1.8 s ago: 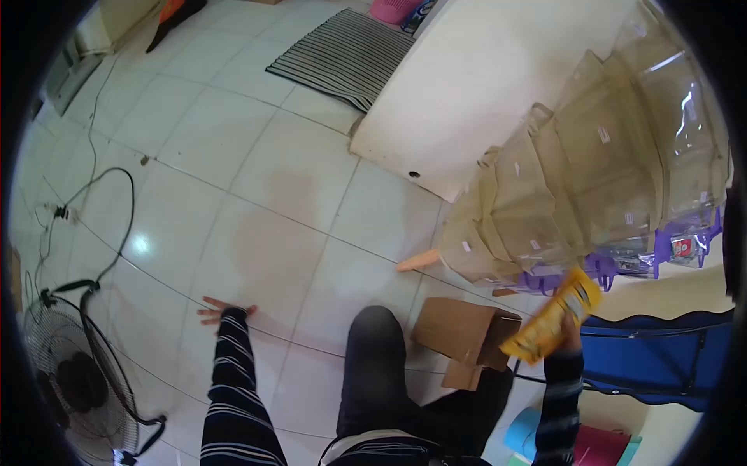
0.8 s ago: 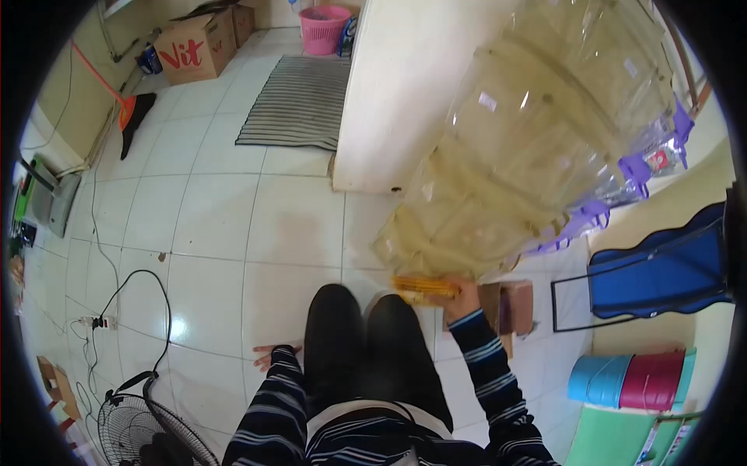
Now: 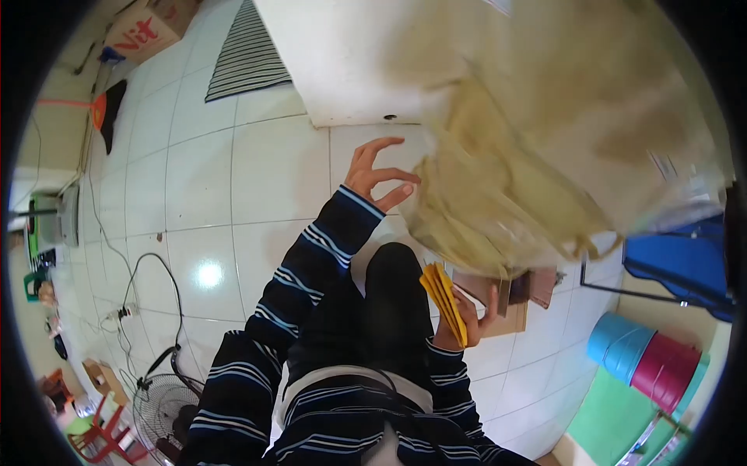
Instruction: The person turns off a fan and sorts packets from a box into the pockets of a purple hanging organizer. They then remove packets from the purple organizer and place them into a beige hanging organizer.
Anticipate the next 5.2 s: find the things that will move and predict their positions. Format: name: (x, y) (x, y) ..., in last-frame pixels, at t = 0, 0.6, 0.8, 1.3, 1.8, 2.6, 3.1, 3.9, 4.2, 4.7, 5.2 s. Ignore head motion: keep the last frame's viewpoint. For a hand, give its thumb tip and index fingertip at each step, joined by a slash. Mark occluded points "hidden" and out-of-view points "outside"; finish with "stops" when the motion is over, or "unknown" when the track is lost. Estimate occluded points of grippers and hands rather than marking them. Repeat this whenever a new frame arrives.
yellow face mask packet (bottom of stack): (445, 303) (448, 257) stops
yellow face mask packet: hidden hidden hidden hidden (441, 260) (315, 231) (316, 216) (331, 211) (361, 228) (328, 221) (346, 196)
left hand: (408, 190)/(413, 180) (345, 177)/(356, 149) (336, 189)/(334, 151) (329, 209)/(319, 165) (330, 215)/(312, 174) (317, 228)/(291, 195) (316, 216)/(282, 187) (337, 215)/(298, 190) (333, 214)/(299, 193) (328, 203)/(305, 188) (340, 194)/(330, 172)
right hand: (456, 296)/(461, 300) (450, 264)/(460, 263) (455, 277)/(475, 273) (442, 274)/(460, 276) (434, 289)/(444, 284) (348, 240)/(321, 224) (351, 228)/(335, 215) (368, 220)/(337, 203) (383, 228)/(357, 206) (330, 202)/(327, 193) (349, 187)/(354, 185)

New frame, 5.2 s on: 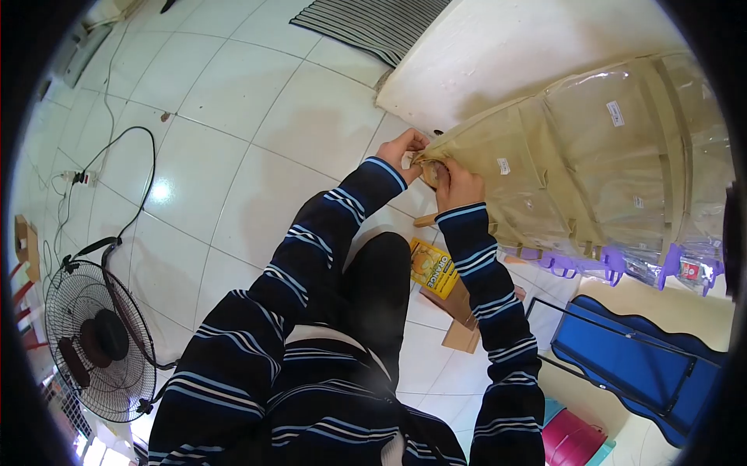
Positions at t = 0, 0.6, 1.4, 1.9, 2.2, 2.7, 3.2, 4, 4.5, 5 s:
yellow face mask packet: hidden hidden (413, 258) (463, 180) (458, 176) (450, 169) (461, 158) (459, 140) (468, 165) (460, 160)
left hand: (418, 167)/(423, 146) (418, 129)/(405, 124) (422, 147)/(429, 136) (420, 157)/(433, 135) (425, 162)/(435, 138) (429, 145)/(436, 128) (419, 138)/(425, 131) (423, 143)/(429, 131) (426, 143)/(430, 131) (425, 132)/(431, 123)
right hand: (439, 165)/(439, 166) (487, 232)/(501, 226) (415, 266)/(426, 268) (495, 216)/(498, 192) (491, 207)/(484, 178) (469, 183)/(472, 173) (479, 160)/(462, 148) (478, 126)/(454, 117) (487, 167)/(467, 156) (468, 163)/(461, 154)

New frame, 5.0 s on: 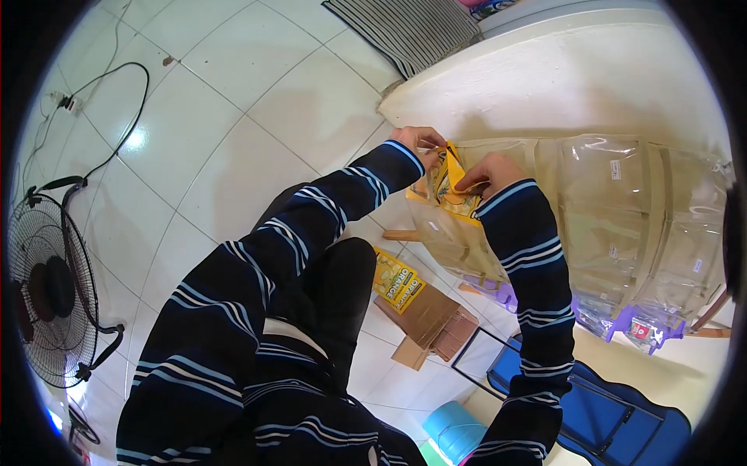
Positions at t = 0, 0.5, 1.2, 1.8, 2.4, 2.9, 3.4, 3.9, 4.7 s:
yellow face mask packet: (456, 189) (462, 183) (443, 185) (439, 185) (465, 187) stops
yellow face mask packet: hidden hidden hidden hidden hidden (375, 277) (377, 282) (506, 292) (475, 212)
left hand: (433, 154)/(441, 147) (430, 159)/(437, 152) (434, 168)/(443, 154) (429, 173)/(435, 166) (436, 160)/(437, 162) (463, 193)/(494, 178) (458, 184)/(499, 189) (459, 185)/(490, 180) (436, 187)/(444, 188)
right hand: (469, 195)/(464, 186) (476, 177)/(466, 163) (459, 175)/(458, 168) (451, 174)/(456, 189) (475, 249)/(492, 240) (369, 285)/(370, 285) (374, 288)/(379, 290) (501, 304)/(514, 308) (479, 224)/(476, 221)

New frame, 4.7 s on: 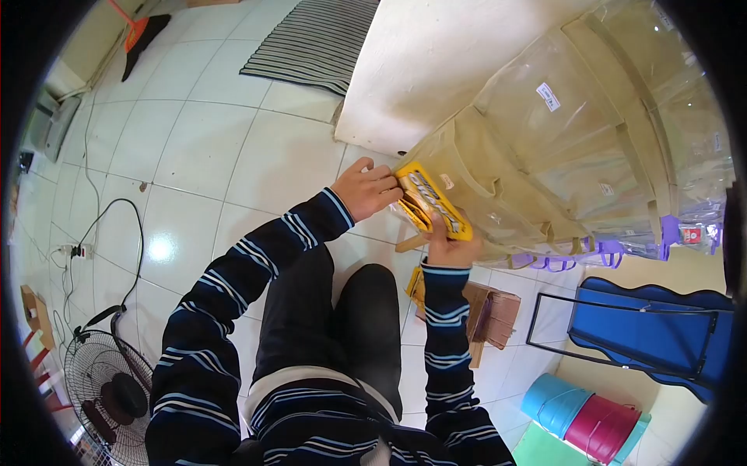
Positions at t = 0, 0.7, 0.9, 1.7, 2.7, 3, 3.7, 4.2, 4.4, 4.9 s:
yellow face mask packet (bottom of stack): (417, 285) (417, 285) (417, 285) (422, 299) (393, 197) (389, 205) (410, 192) (424, 197) (411, 206) (398, 192)
yellow face mask packet: (435, 202) (394, 187) (396, 191) (421, 206) hidden hidden hidden hidden hidden hidden
left hand: (387, 196)/(395, 192) (375, 199)/(391, 197) (376, 203)/(395, 197) (403, 206)/(410, 204) (392, 222)/(403, 216) (394, 227)/(410, 221) (414, 240)/(424, 235) (405, 228)/(416, 223) (406, 229)/(409, 225) (402, 241)/(419, 234)
right hand: (442, 213)/(443, 209) (410, 195)/(410, 198) (404, 194)/(408, 193) (420, 299)/(421, 300) (429, 218)/(437, 215) (435, 226)/(445, 209) (440, 209)/(444, 207) (450, 209)/(455, 200) (436, 230)/(444, 228) (442, 215)/(446, 215)

